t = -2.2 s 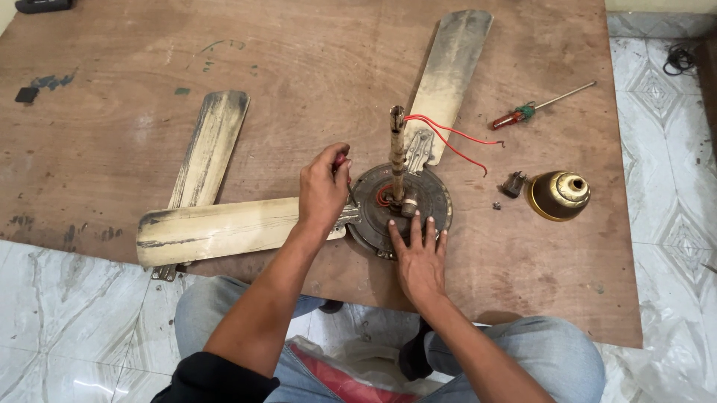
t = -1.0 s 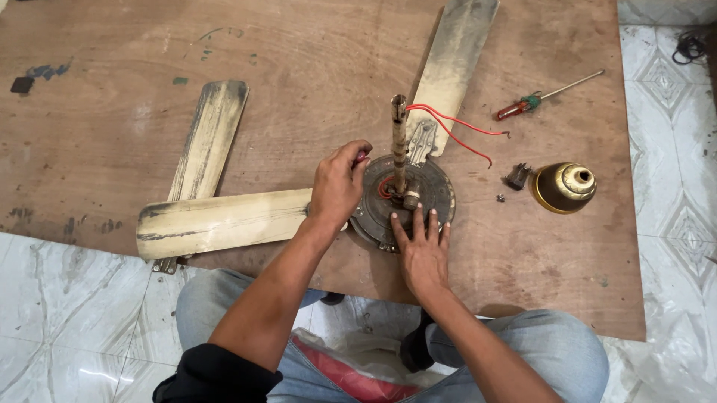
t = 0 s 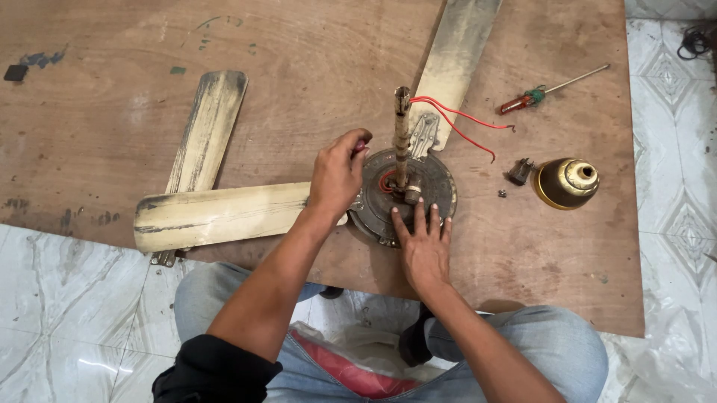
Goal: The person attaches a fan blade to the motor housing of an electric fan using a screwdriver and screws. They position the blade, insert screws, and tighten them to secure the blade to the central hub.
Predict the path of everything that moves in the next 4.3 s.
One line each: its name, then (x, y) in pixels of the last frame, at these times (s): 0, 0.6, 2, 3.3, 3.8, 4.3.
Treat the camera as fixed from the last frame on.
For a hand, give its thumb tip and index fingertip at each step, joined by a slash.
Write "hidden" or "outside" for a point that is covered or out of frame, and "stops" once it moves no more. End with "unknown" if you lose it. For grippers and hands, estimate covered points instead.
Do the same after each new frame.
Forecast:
red-handled screwdriver: (360, 150) (348, 148) (358, 306) hidden hidden hidden
left hand: (366, 147)/(366, 133) (358, 147)/(357, 134) (382, 252)/(360, 217) (368, 238)/(345, 196) (367, 233)/(348, 190) (367, 230)/(351, 186)
right hand: (409, 237)/(395, 207) (400, 246)/(396, 207) (397, 224)/(420, 232) (416, 232)/(425, 238) (412, 236)/(423, 242) (411, 237)/(421, 244)

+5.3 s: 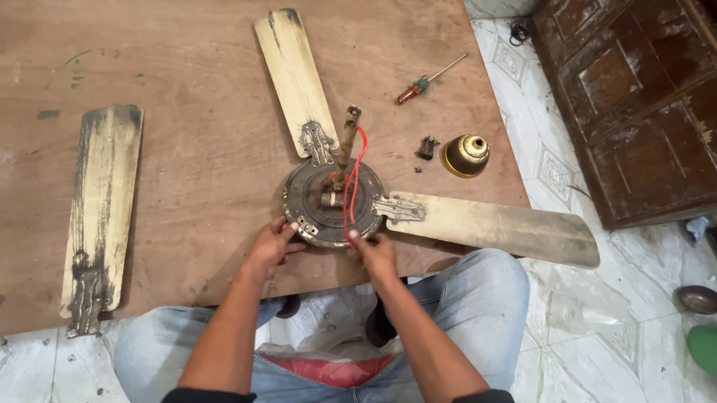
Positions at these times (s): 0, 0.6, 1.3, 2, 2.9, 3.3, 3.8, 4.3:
ceiling fan motor with two blades and downrod: (334, 201) (332, 202) (337, 195) (347, 200) (351, 202) stops
red-handled screwdriver: hidden (289, 289) (299, 279) (307, 285) (299, 306) (304, 297) stops
left hand: (295, 225)/(296, 218) (293, 220)/(288, 215) (297, 212)/(304, 217) (318, 219)/(316, 216) (321, 226)/(320, 224) (315, 222)/(314, 221) (294, 242)/(292, 229) (290, 247)/(277, 228)
right hand: (352, 233)/(360, 238) (409, 222)/(404, 220) (415, 229)/(409, 230) (419, 247)/(414, 248) (425, 247)/(417, 249) (417, 259)/(405, 261) (395, 268)/(390, 268) (341, 289)/(343, 285)

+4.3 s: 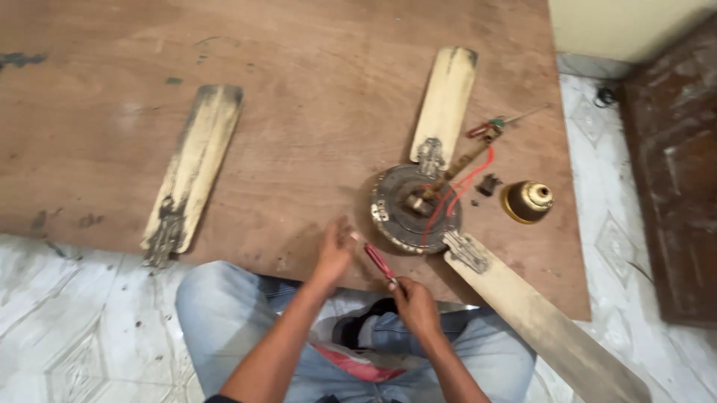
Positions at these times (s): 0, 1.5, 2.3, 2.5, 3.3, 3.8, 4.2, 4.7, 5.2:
cream fan blade with gold bracket: (194, 171) (227, 135) (228, 179) (230, 188) (229, 199) (236, 192) (231, 199) (260, 209) (257, 209)
red-handled screwdriver: (388, 273) (406, 273) stops
left hand: (353, 236)/(344, 217) (275, 189)/(301, 177) (320, 246)/(321, 231) (319, 242)/(321, 230) (318, 241)/(322, 229) (329, 236)/(335, 225) (306, 228)/(322, 219) (311, 232)/(317, 223) (314, 231)/(319, 226)
right hand: (392, 286)/(393, 284) (386, 280)/(380, 269) (466, 128)/(484, 117) (470, 130)/(473, 117) (473, 139)/(464, 102) (371, 245)/(367, 238) (373, 240)/(370, 234) (393, 226)/(389, 223) (392, 223)/(390, 217)

